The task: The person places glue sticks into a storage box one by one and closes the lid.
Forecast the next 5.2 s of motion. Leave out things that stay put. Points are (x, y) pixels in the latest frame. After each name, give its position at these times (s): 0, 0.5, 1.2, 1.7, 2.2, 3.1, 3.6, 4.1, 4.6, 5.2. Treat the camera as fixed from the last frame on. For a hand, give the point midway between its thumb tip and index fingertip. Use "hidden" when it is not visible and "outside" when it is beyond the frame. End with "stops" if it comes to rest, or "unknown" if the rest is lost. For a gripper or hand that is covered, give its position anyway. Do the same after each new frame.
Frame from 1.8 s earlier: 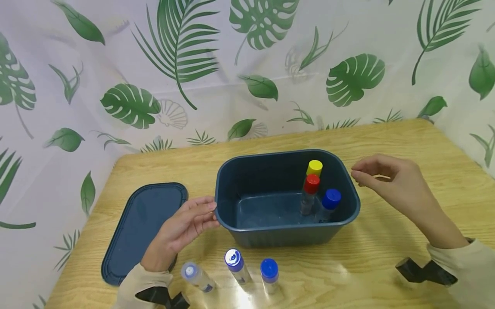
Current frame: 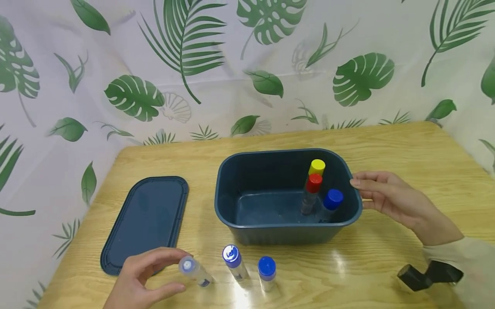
glue stick with clear cap: (196, 272) (195, 272) (195, 273) (191, 261) (192, 232) (209, 208) (217, 198) (228, 187) (236, 183) (242, 181)
left hand: (198, 258) (209, 258) (208, 259) (205, 248) (205, 219) (219, 195) (228, 186) (236, 176) (243, 171) (251, 170)

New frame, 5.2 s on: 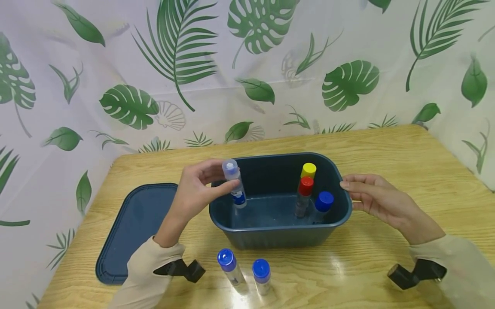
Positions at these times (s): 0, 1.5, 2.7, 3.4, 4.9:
glue stick with clear cap: (235, 185) (247, 198) (243, 195) stops
left hand: (244, 174) (259, 188) (252, 177) (229, 186) (234, 255)

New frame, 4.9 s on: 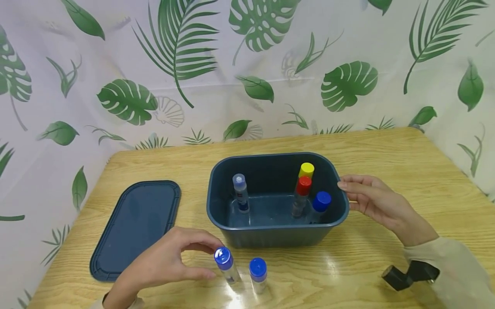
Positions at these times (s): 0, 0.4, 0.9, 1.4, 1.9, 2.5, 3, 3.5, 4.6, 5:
glue stick with blue cap: (227, 265) (226, 264) (227, 262) (227, 264) (228, 256) (225, 259) (222, 251) (224, 248) (228, 223) (229, 219)
left hand: (231, 251) (236, 248) (240, 251) (240, 251) (240, 246) (237, 243) (233, 237) (235, 234) (235, 209) (236, 204)

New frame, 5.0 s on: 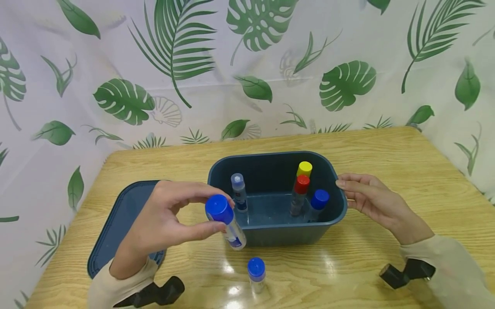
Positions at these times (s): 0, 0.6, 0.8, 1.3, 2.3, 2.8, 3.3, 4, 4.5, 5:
glue stick with blue cap: (227, 223) (230, 216) (231, 211) (230, 202) (235, 203) (239, 210) stops
left hand: (234, 209) (237, 202) (238, 198) (239, 188) (244, 193) (250, 202) (251, 204) (249, 204) (250, 203) (249, 198)

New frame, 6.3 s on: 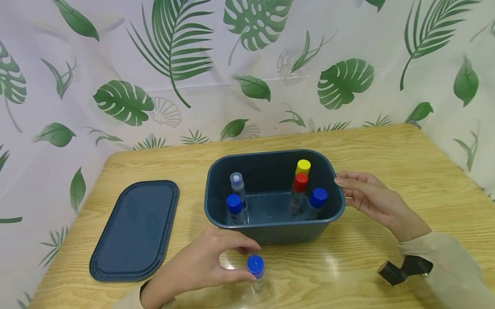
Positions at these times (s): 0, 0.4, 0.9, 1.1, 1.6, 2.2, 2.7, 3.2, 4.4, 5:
glue stick with blue cap: (257, 273) (256, 274) (256, 272) (256, 273) (256, 271) (259, 264) (262, 262) (262, 260) (252, 217) (249, 186)
left hand: (266, 256) (271, 262) (270, 260) (270, 261) (270, 260) (272, 255) (274, 252) (274, 248) (265, 196) (259, 170)

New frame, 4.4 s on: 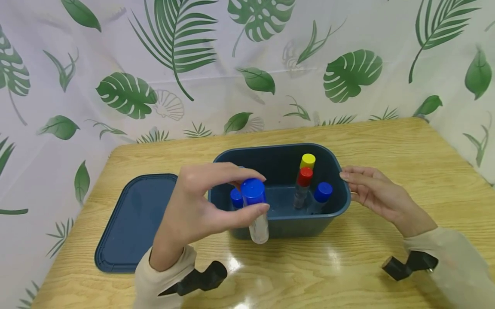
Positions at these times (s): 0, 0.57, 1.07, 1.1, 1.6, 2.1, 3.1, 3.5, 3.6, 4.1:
glue stick with blue cap: (257, 212) (254, 181) (256, 176) (256, 176) (256, 181) (254, 184) (253, 191) (252, 194) stops
left hand: (271, 191) (264, 164) (264, 161) (264, 161) (267, 168) (266, 174) (265, 181) stops

